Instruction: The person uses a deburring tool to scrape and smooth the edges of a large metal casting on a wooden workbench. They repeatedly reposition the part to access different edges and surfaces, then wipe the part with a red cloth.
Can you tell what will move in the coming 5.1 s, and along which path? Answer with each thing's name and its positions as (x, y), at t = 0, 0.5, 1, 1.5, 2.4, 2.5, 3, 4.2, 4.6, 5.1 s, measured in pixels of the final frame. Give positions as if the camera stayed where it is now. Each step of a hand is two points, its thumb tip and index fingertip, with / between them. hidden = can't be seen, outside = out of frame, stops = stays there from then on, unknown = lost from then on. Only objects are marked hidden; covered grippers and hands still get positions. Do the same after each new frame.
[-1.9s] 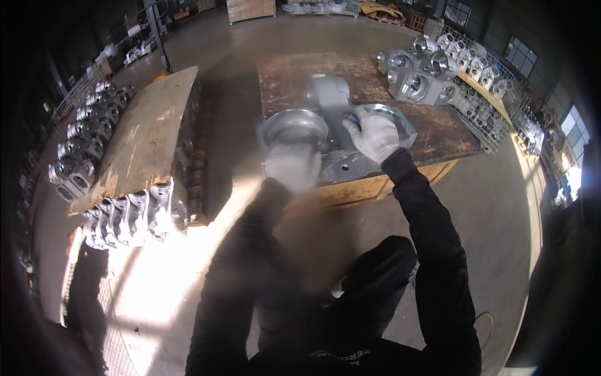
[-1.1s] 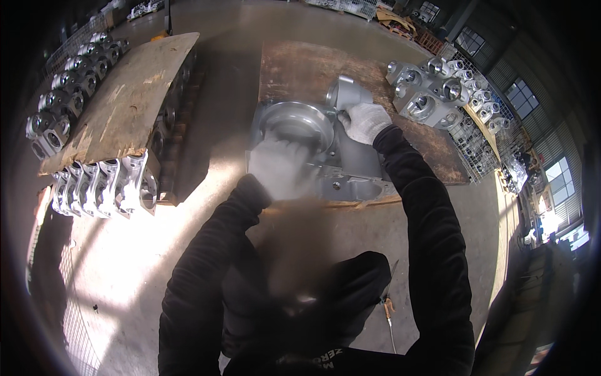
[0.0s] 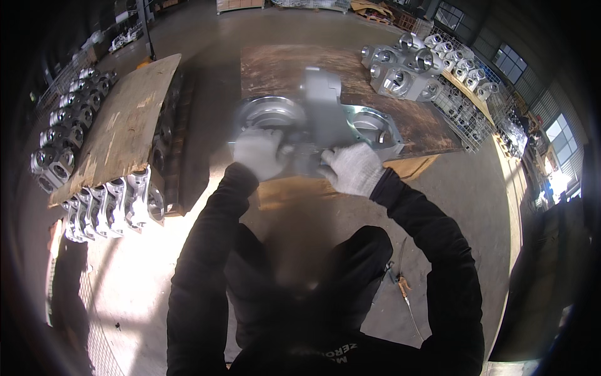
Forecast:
blue-handled deburring tool: (324, 162) (402, 126) (396, 122) (400, 131) (408, 159) (405, 160) (401, 159) (373, 166) (357, 166) (356, 163)
left hand: (286, 148)/(275, 141) (278, 153)/(271, 143) (280, 152)/(272, 143) (273, 156)/(270, 141) (277, 151)/(270, 142) (281, 150)/(271, 142) (282, 151)/(273, 142) (287, 151)/(275, 143) stops
right hand: (323, 163)/(333, 153) (398, 126)/(398, 121) (393, 122)/(392, 117) (397, 136)/(394, 123) (404, 160)/(410, 153) (402, 159)/(407, 154) (398, 156)/(403, 159) (371, 163)/(377, 165) (348, 161)/(355, 156) (351, 164)/(361, 159)

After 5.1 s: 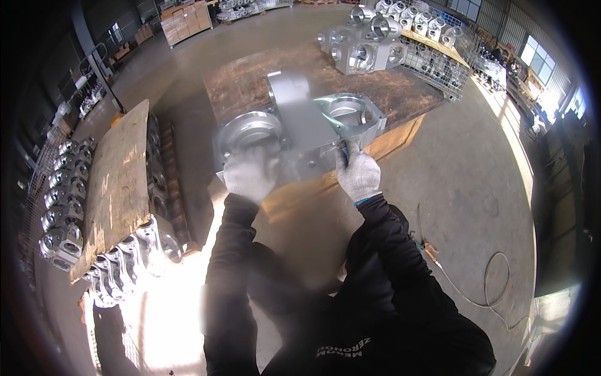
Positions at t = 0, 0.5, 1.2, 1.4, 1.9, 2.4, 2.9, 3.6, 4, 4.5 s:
large silver metal casting: (300, 130) (300, 131) (290, 138) (285, 138) (273, 141) (275, 142) (272, 144) (274, 144) (273, 144) (283, 145)
blue-handled deburring tool: (344, 150) (330, 159) (255, 112) (226, 122) hidden hidden hidden hidden hidden hidden
left hand: (272, 159)/(260, 157) (274, 160)/(261, 157) (282, 160)/(269, 158) (284, 157)/(272, 153) (286, 156)/(271, 148) stops
right hand: (339, 153)/(347, 145) (324, 155)/(335, 149) (252, 121)/(253, 108) (227, 128)/(225, 117) (230, 123)/(229, 118) (226, 126)/(227, 121) (228, 122)/(229, 118) (232, 121)/(226, 118) (229, 121)/(227, 119) (236, 147)/(233, 139)

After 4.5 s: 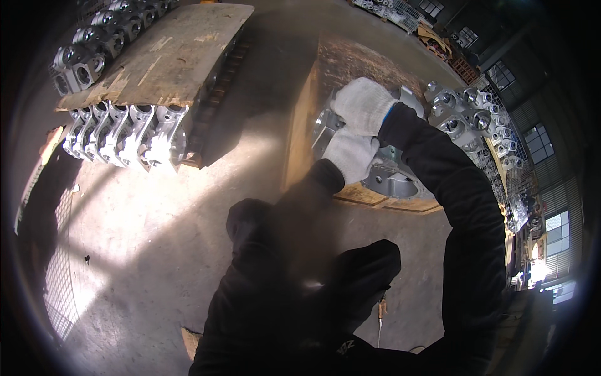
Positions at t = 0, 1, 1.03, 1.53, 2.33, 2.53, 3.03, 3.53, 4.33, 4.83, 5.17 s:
large silver metal casting: (380, 150) (392, 148) (391, 147) (382, 148) (405, 150) (398, 145) (383, 150) (433, 167) stops
blue-handled deburring tool: hidden (455, 174) (458, 176) (448, 153) (440, 196) (440, 201) (430, 194) (397, 201) (429, 184) (412, 204) (386, 196)
left hand: (374, 160)/(371, 147) (356, 119)/(341, 90) (347, 116)/(332, 82) (308, 109)/(305, 109) (363, 97)/(351, 86) (321, 86)/(317, 95) (291, 130)/(285, 124) (450, 125)/(451, 103) (457, 129)/(455, 114) (455, 127)/(453, 114) (453, 124)/(452, 110)
right hand: (346, 118)/(348, 110) (448, 168)/(448, 167) (451, 170)/(448, 170) (443, 147)/(434, 156) (444, 184)/(432, 185) (446, 190)/(440, 186) (427, 187)/(426, 186) (397, 198)/(399, 200) (424, 177)/(419, 179) (414, 199)/(410, 199) (390, 191)/(388, 191)

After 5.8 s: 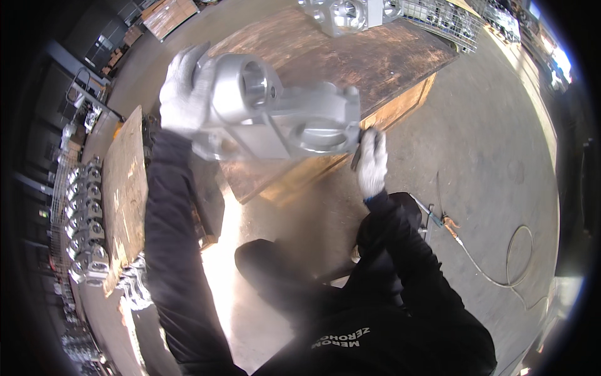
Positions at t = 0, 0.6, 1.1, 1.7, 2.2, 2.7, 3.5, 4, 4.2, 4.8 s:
large silver metal casting: (272, 115) (267, 122) (267, 120) (269, 121) (263, 123) (244, 119) (256, 124) (258, 123) (259, 131) (261, 111)
blue-handled deburring tool: (358, 150) (357, 152) (336, 175) (347, 180) (267, 90) (270, 96) (274, 104) (319, 141) (335, 156) (312, 179)
left hand: (210, 61)/(204, 44) (195, 56)/(192, 54) (191, 57)/(189, 56) (196, 57)/(193, 55) (205, 57)/(197, 54) (203, 55)/(197, 54) (201, 58)/(195, 55) (187, 67)/(172, 72) (193, 68)/(192, 65) (221, 109)/(196, 106)
right hand: (368, 136)/(366, 137) (351, 153)/(356, 144) (331, 177)/(332, 172) (339, 178)/(342, 170) (261, 98)/(261, 80) (230, 137)/(231, 123) (264, 115)/(275, 93) (317, 111)/(320, 112) (322, 157)/(325, 154) (312, 190)/(311, 175)

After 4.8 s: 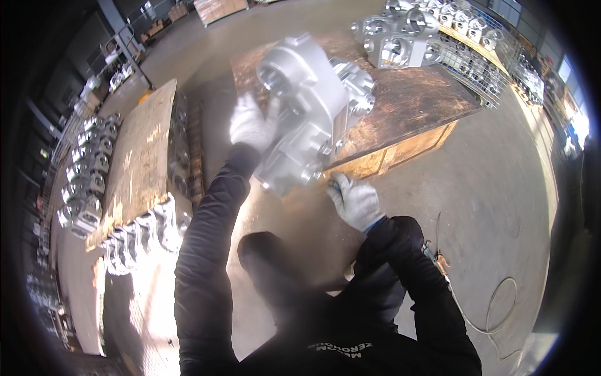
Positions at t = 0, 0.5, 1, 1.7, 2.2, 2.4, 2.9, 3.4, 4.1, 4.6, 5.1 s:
large silver metal casting: (308, 113) (307, 115) (309, 118) (317, 116) (325, 122) stops
blue-handled deburring tool: (335, 185) (334, 178) (319, 199) (336, 194) (359, 165) (345, 177) (361, 169) (352, 174) (393, 155) (388, 150) (409, 131)
left hand: (275, 99)/(250, 91) (280, 120)/(268, 127) (278, 118)/(266, 125) (278, 118)/(270, 122) (275, 116)/(272, 119) (276, 116)/(270, 119) (277, 118)/(272, 122) (276, 117)/(270, 118) (273, 119)/(270, 116) (271, 118)/(267, 122) (270, 118)/(268, 123)
right hand: (333, 195)/(335, 181) (333, 182)/(339, 174) (312, 200)/(314, 190) (328, 197)/(331, 187) (356, 165)/(360, 159) (340, 175)/(346, 174) (354, 165)/(356, 163) (347, 162)/(345, 168) (389, 156)/(393, 145) (385, 151)/(387, 144) (401, 132)/(402, 128)

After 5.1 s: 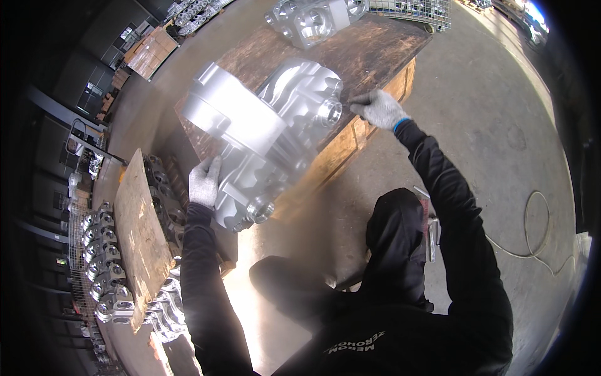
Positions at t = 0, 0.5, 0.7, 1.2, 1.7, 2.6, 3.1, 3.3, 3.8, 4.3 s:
large silver metal casting: (266, 143) (265, 140) (271, 136) (268, 131) (276, 127) (275, 128) (260, 130) stops
blue-handled deburring tool: (360, 102) (361, 95) (341, 72) (356, 164) (356, 148) (357, 155) (291, 83) (270, 80) (273, 63) (275, 48)
left hand: (218, 159)/(221, 162) (188, 140)/(171, 128) (241, 88)/(197, 71) (223, 78)/(206, 57) (218, 71)/(206, 53) (220, 73)/(207, 55) (221, 58)/(213, 52) (217, 58)/(214, 51) (206, 58)/(210, 52) (205, 61)/(211, 51)
right hand: (351, 107)/(352, 101) (350, 95)/(351, 91) (331, 72)/(334, 75) (342, 170)/(343, 157) (353, 152)/(352, 141) (348, 160)/(347, 155) (283, 87)/(284, 73) (264, 88)/(266, 77) (241, 105)/(249, 94) (265, 58)/(269, 52)

